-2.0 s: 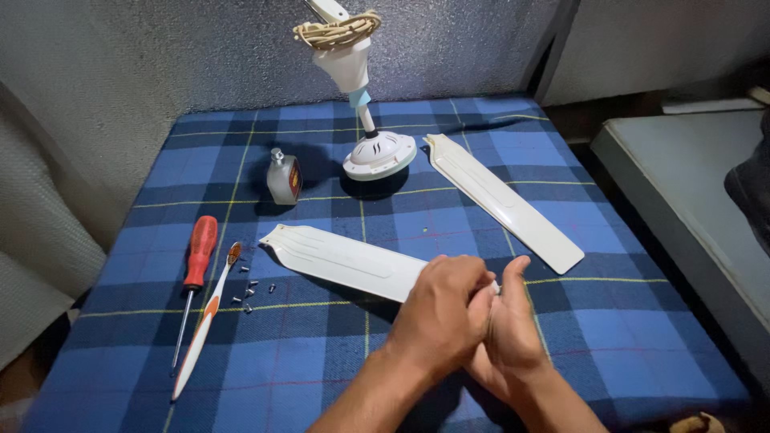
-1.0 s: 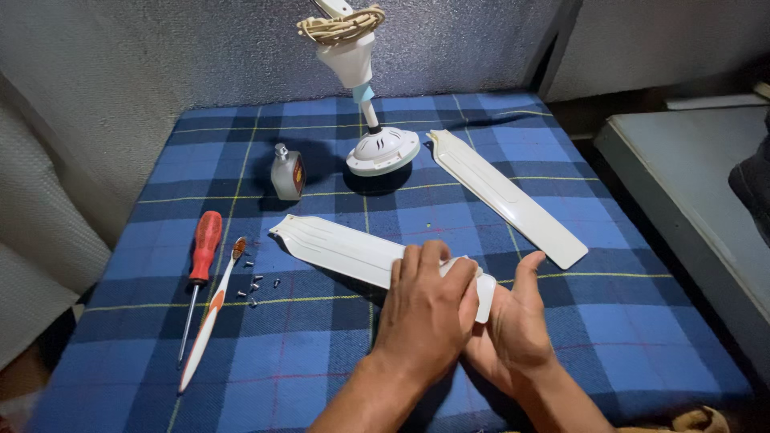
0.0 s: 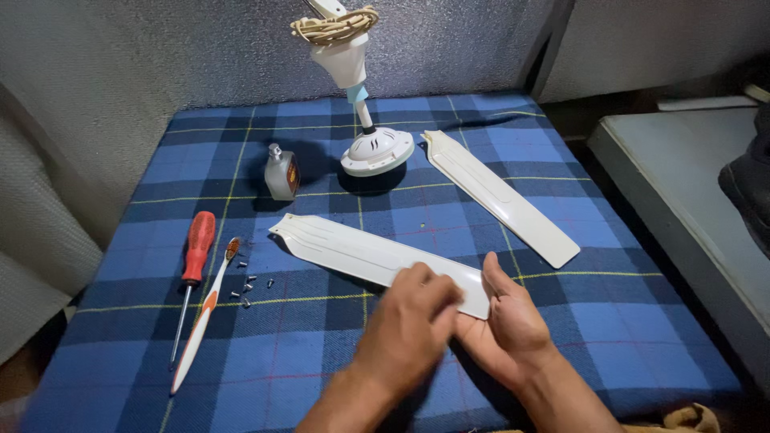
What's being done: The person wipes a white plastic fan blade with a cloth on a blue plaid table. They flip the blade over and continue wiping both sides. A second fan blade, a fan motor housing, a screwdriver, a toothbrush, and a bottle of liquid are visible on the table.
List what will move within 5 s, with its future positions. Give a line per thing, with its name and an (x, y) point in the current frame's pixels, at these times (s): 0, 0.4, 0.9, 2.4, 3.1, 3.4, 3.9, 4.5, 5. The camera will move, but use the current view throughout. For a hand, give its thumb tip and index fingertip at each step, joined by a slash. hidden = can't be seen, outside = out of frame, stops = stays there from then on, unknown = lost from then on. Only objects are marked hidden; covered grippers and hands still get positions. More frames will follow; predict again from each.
small white cloth: (455, 296) (417, 267) (468, 300) (485, 284) (491, 281) (475, 273) (483, 288) (400, 250) hidden
left hand: (456, 307)/(454, 298) (420, 273)/(419, 264) (468, 317)/(462, 312) (473, 269)/(472, 267) (488, 278)/(482, 279) (473, 275)/(474, 270) (482, 296)/(481, 283) (401, 255)/(401, 246) (465, 278)/(465, 272)
right hand: (494, 253)/(436, 259) (496, 254)/(432, 264) (496, 253)/(435, 263) (524, 245)/(434, 263) (514, 248)/(434, 264) (509, 250)/(438, 258) stops

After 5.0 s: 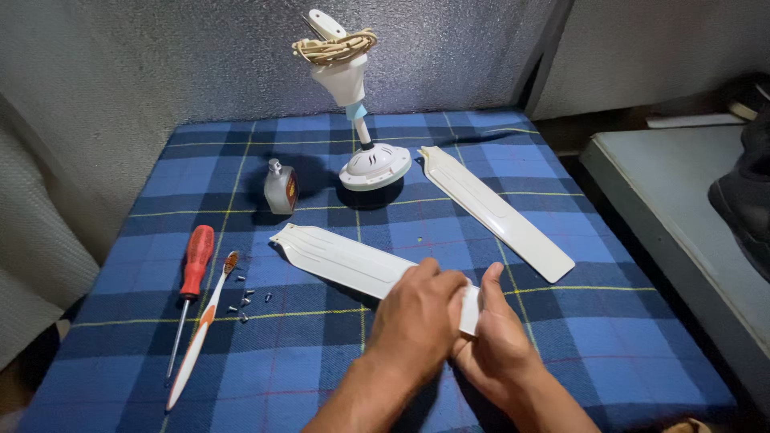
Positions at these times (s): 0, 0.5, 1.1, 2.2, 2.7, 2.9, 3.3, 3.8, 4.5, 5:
small white cloth: hidden hidden hidden (399, 255) (349, 258) (371, 262) (478, 301) (423, 305) (456, 285) (415, 256)
left hand: (461, 292)/(461, 285) (358, 247)/(358, 244) (449, 283)/(448, 283) (402, 258)/(400, 263) (356, 256)/(353, 251) (382, 277)/(381, 270) (476, 330)/(480, 323) (419, 313)/(422, 310) (458, 292)/(464, 282) (418, 261)/(404, 255)
right hand: (500, 268)/(439, 274) (493, 263)/(423, 283) (493, 266)/(425, 271) (490, 261)/(424, 275) (496, 260)/(434, 282) (494, 257)/(433, 279) (494, 269)/(436, 290) (499, 266)/(431, 284) (521, 259)/(435, 278) (510, 258)/(428, 283)

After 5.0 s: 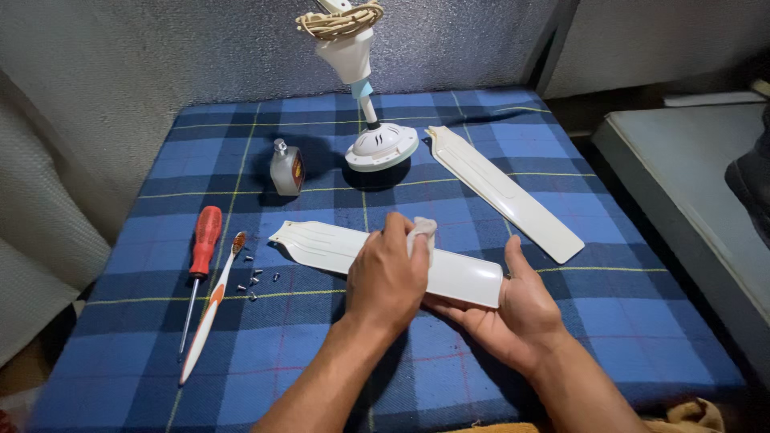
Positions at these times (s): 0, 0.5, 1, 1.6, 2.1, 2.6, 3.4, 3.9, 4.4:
small white cloth: (421, 236) (485, 257) (442, 248) (500, 267) (355, 235) (469, 262) (324, 241) (462, 268) (305, 236)
left hand: (424, 240)/(409, 234) (494, 275)/(489, 268) (447, 269)/(453, 253) (508, 298)/(507, 283) (363, 243)/(363, 239) (473, 294)/(473, 281) (334, 255)/(334, 242) (461, 300)/(473, 279) (311, 244)/(319, 231)
right hand: (519, 238)/(434, 263) (530, 240)/(442, 257) (528, 244)/(440, 259) (533, 241)/(446, 265) (468, 262)/(442, 273) (513, 246)/(449, 257) (521, 240)/(439, 262) (513, 239)/(445, 254) (464, 269)/(448, 274)

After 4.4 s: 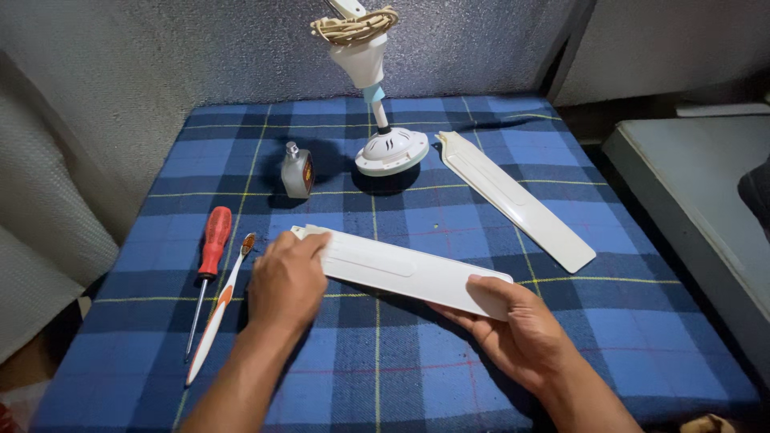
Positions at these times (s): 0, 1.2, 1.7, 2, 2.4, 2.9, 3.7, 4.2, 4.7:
small white cloth: (314, 238) (328, 235) (502, 262) (509, 279) (493, 299) (434, 284) (509, 267) (456, 250) (410, 240)
left hand: (320, 247)/(328, 234) (337, 249)/(337, 244) (506, 307)/(512, 290) (506, 327)/(521, 295) (483, 339)/(506, 312) (425, 317)/(446, 297) (507, 307)/(513, 302) (458, 286)/(465, 269) (425, 270)/(429, 256)
right hand: (474, 275)/(457, 279) (512, 249)/(455, 269) (549, 245)/(459, 267) (562, 246)/(467, 265) (510, 263)/(455, 260) (510, 259)/(454, 259) (545, 253)/(467, 267) (523, 253)/(456, 258) (522, 245)/(450, 261)

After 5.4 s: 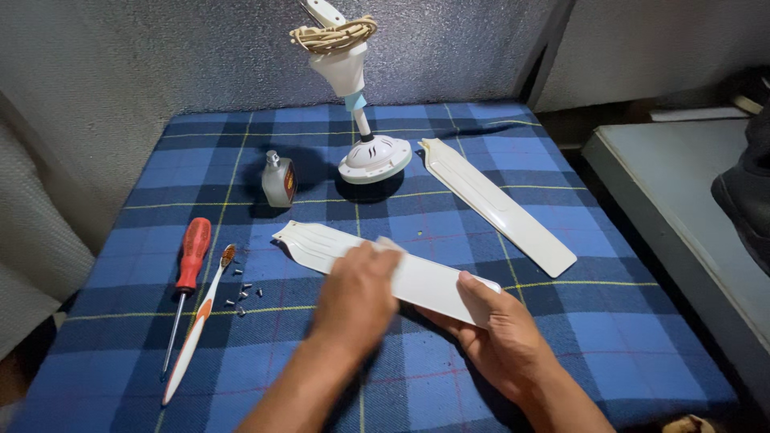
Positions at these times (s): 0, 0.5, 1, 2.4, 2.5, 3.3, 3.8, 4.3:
small white cloth: (386, 249) (375, 249) (399, 253) (311, 230) (315, 230) (317, 235) (417, 257) (312, 235)
left hand: (382, 271)/(395, 257) (381, 275)/(384, 262) (395, 276)/(408, 262) (314, 246)/(322, 233) (321, 249)/(327, 233) (320, 256)/(329, 236) (423, 287)/(427, 267) (315, 252)/(324, 233)
right hand: (467, 273)/(442, 280) (469, 271)/(444, 279) (465, 273)/(437, 283) (460, 263)/(430, 279) (459, 267)/(432, 279) (452, 276)/(433, 280) stops

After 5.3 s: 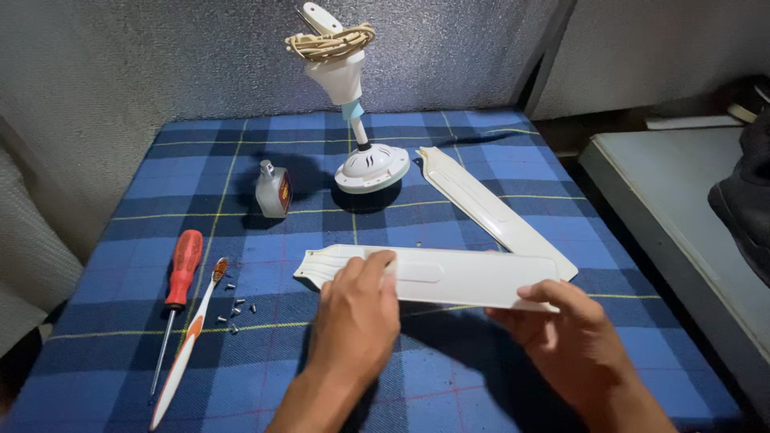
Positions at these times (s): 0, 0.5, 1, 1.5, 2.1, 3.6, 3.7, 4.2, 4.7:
white plastic fan blade: (426, 275) (407, 269) (403, 269) (405, 272) (396, 272) stops
small white cloth: (385, 261) (360, 258) (462, 266) (337, 262) (447, 267) (499, 263) (507, 278) (399, 250) (388, 253)
left hand: (391, 280)/(388, 254) (363, 266)/(364, 249) (476, 301)/(473, 288) (342, 275)/(341, 263) (455, 292)/(454, 290) (519, 287)/(505, 290) (514, 279)/(503, 282) (404, 253)/(397, 255) (394, 266)/(397, 264)
right hand: (527, 284)/(499, 263) (483, 258)/(460, 238) (497, 279)/(465, 250) (545, 251)/(474, 226) (520, 264)/(469, 250) (533, 266)/(467, 255) (530, 269)/(471, 261) (485, 273)/(450, 264) (478, 274)/(449, 259)

